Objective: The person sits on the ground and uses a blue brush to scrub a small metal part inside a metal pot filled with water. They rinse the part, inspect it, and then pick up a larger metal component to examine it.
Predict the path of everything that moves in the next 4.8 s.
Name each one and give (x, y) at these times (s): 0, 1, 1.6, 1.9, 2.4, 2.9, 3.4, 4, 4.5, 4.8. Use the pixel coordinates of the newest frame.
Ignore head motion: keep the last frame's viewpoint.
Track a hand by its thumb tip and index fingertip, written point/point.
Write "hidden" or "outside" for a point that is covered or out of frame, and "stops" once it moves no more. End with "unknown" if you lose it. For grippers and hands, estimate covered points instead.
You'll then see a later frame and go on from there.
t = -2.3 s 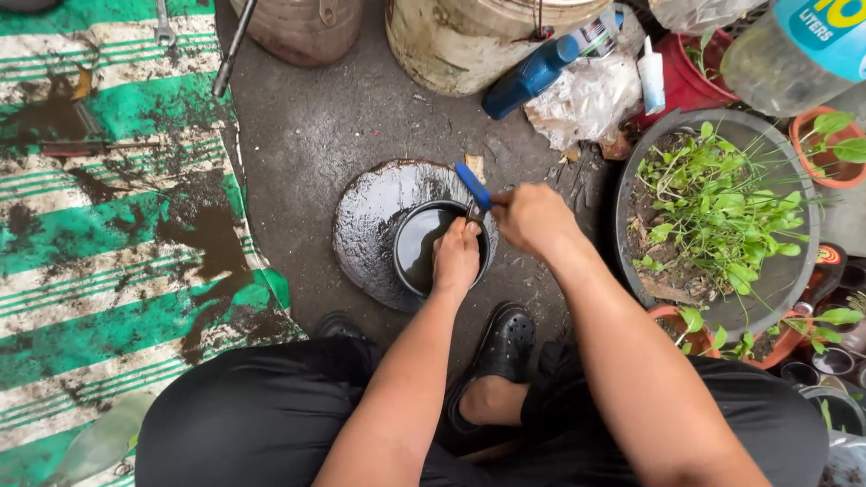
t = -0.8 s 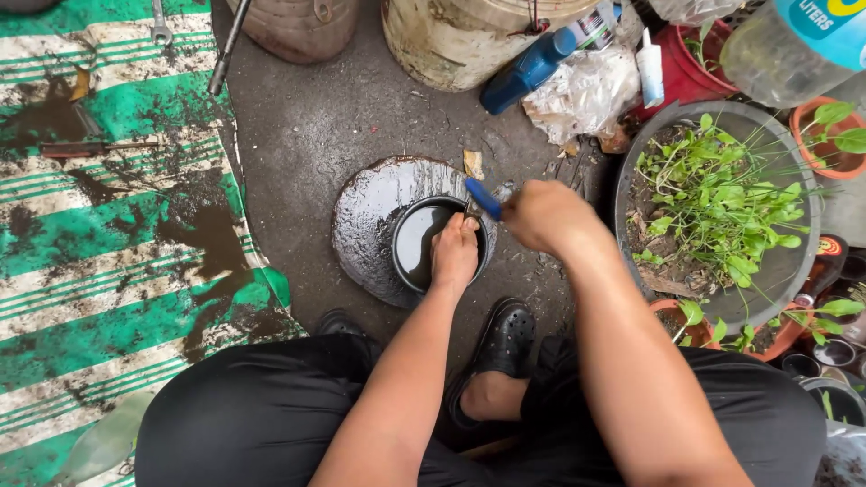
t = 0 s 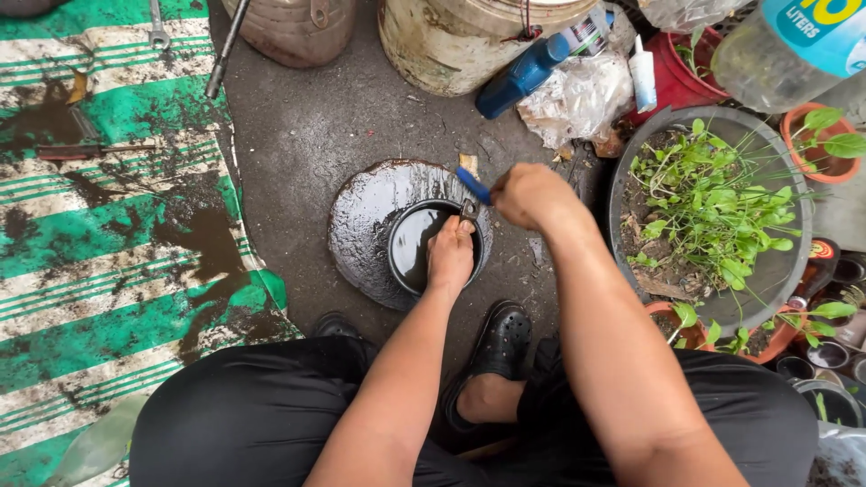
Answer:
blue brush: (476, 188) (476, 188) (467, 209) (522, 215) (479, 258) (420, 270) (442, 282) stops
small dark metal lever: (468, 212) (469, 213) (468, 218) (467, 221) (444, 226) (412, 233) (483, 209) (525, 198) stops
left hand: (461, 224)/(472, 230) (461, 221)/(472, 228) (459, 220)/(467, 227) (465, 228)/(462, 240) (430, 241)/(428, 248) (385, 253)/(387, 231) (464, 221)/(463, 203) (510, 193)/(511, 190) (552, 212)/(552, 168) (546, 213)/(533, 168)
right hand: (497, 204)/(500, 210) (489, 218)/(487, 216) (494, 246)/(482, 227) (550, 249)/(540, 227) (506, 280)/(508, 275) (410, 234)/(425, 230) (523, 252)/(501, 203) (543, 212)/(528, 181) (548, 197)/(528, 182) (547, 198)/(527, 187)

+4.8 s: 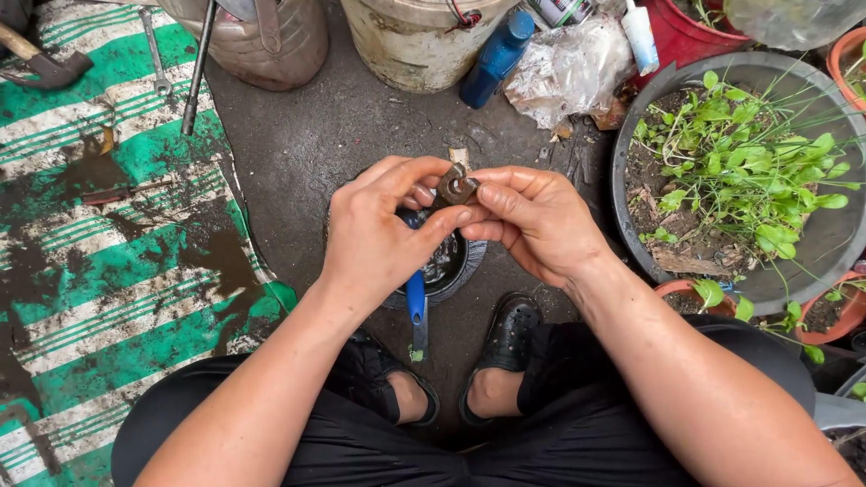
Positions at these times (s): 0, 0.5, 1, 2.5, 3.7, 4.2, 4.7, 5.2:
small dark metal lever: (455, 189) (446, 179) (449, 181) (442, 165) (446, 186) (421, 173) (428, 171) (419, 186)
left hand: (468, 209)/(445, 166) (435, 183)/(433, 141) (442, 184)/(441, 144) (432, 178)/(442, 142) (443, 181)/(432, 142) (397, 143)/(395, 141) (410, 151)/(397, 136) (430, 195)/(432, 161)
right hand: (483, 192)/(466, 183) (462, 221)/(463, 177) (461, 229)/(455, 188) (454, 232)/(466, 182) (447, 230)/(457, 190) (461, 224)/(460, 195) (477, 202)/(473, 208) (479, 254)/(476, 234)

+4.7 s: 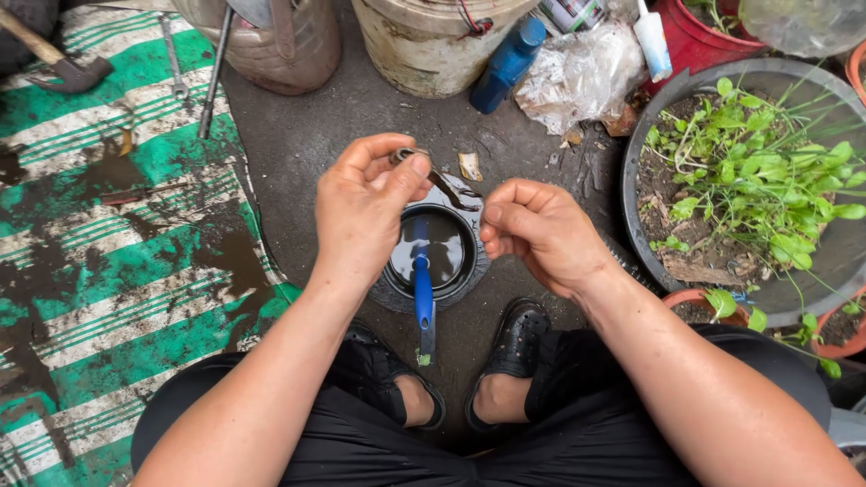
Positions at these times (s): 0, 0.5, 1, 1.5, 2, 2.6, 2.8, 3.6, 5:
small dark metal lever: (438, 180) (428, 194) (463, 221) (456, 223) (465, 244) (474, 263) (473, 257) (500, 254) (553, 294)
small yellowish scrap: hidden hidden hidden hidden hidden hidden outside (159, 357) hidden
left hand: (420, 160)/(408, 145) (440, 203)/(442, 170) (459, 229)/(458, 207) (469, 220)/(455, 205) (307, 84)/(275, 72) outside outside (153, 372)/(153, 372) (190, 70)/(192, 81)
right hand: (486, 211)/(482, 217) (487, 261)/(485, 241) (463, 251)/(461, 212) (478, 240)/(470, 240) (476, 267)/(487, 269) (491, 272)/(498, 271) (489, 265)/(493, 270) (503, 271)/(506, 264) (564, 315)/(566, 306)

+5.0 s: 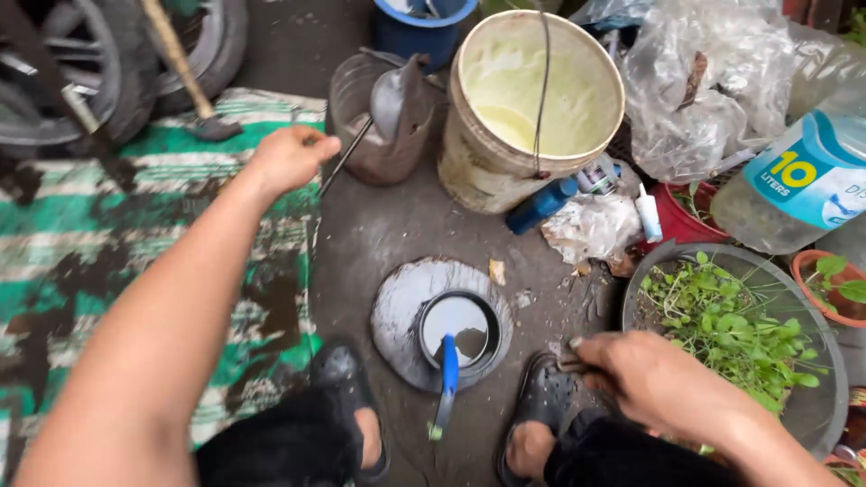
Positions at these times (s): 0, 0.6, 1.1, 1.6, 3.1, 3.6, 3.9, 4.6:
small dark metal lever: (579, 363) (587, 373) (592, 380) (604, 268) (763, 275) (623, 251) (684, 229) (591, 293)
round gray metal brake plate with rusty arm: (392, 101) (383, 101) (377, 72) (449, 138) (636, 316) (577, 337) (557, 292) (468, 186)
left hand: (338, 143)/(328, 149) (386, 78)/(376, 78) (344, 42)/(343, 42) (396, 130)/(421, 124) (467, 331)/(483, 287) (576, 379)/(554, 306) (551, 312)/(524, 282) (444, 206)/(438, 187)
right hand: (587, 381)/(588, 376) (608, 413)/(595, 413) (597, 398)/(620, 399) (568, 288)/(580, 293) (694, 280)/(732, 297) (584, 298)/(626, 291) (637, 238)/(610, 254) (570, 302)/(563, 288)

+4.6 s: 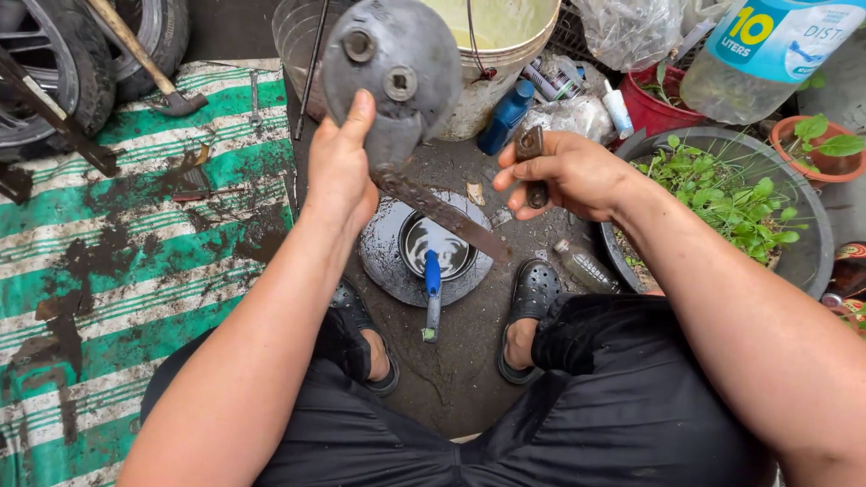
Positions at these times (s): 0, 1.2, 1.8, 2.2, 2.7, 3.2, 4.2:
blue brush: (432, 272) (432, 272) (432, 272) (432, 272) (432, 272) (465, 250) (474, 237)
small dark metal lever: (532, 165) (431, 264) (445, 249) (435, 224) (423, 195) stops
round gray metal brake plate with rusty arm: (391, 74) (281, 72) (245, 72) (255, 76) (288, 73) (299, 129) (357, 210)
left hand: (368, 93)/(368, 85) (225, 70)/(267, 66) (175, 69)/(219, 58) (196, 70)/(221, 61) (231, 66)/(259, 59) (254, 124)/(289, 130) (384, 219)/(361, 223)
right hand: (512, 175)/(505, 165) (432, 268)/(444, 251) (460, 238)/(457, 239) (469, 197)/(465, 201) (435, 223)/(473, 218) (487, 281)/(504, 256) (499, 258)/(509, 252)

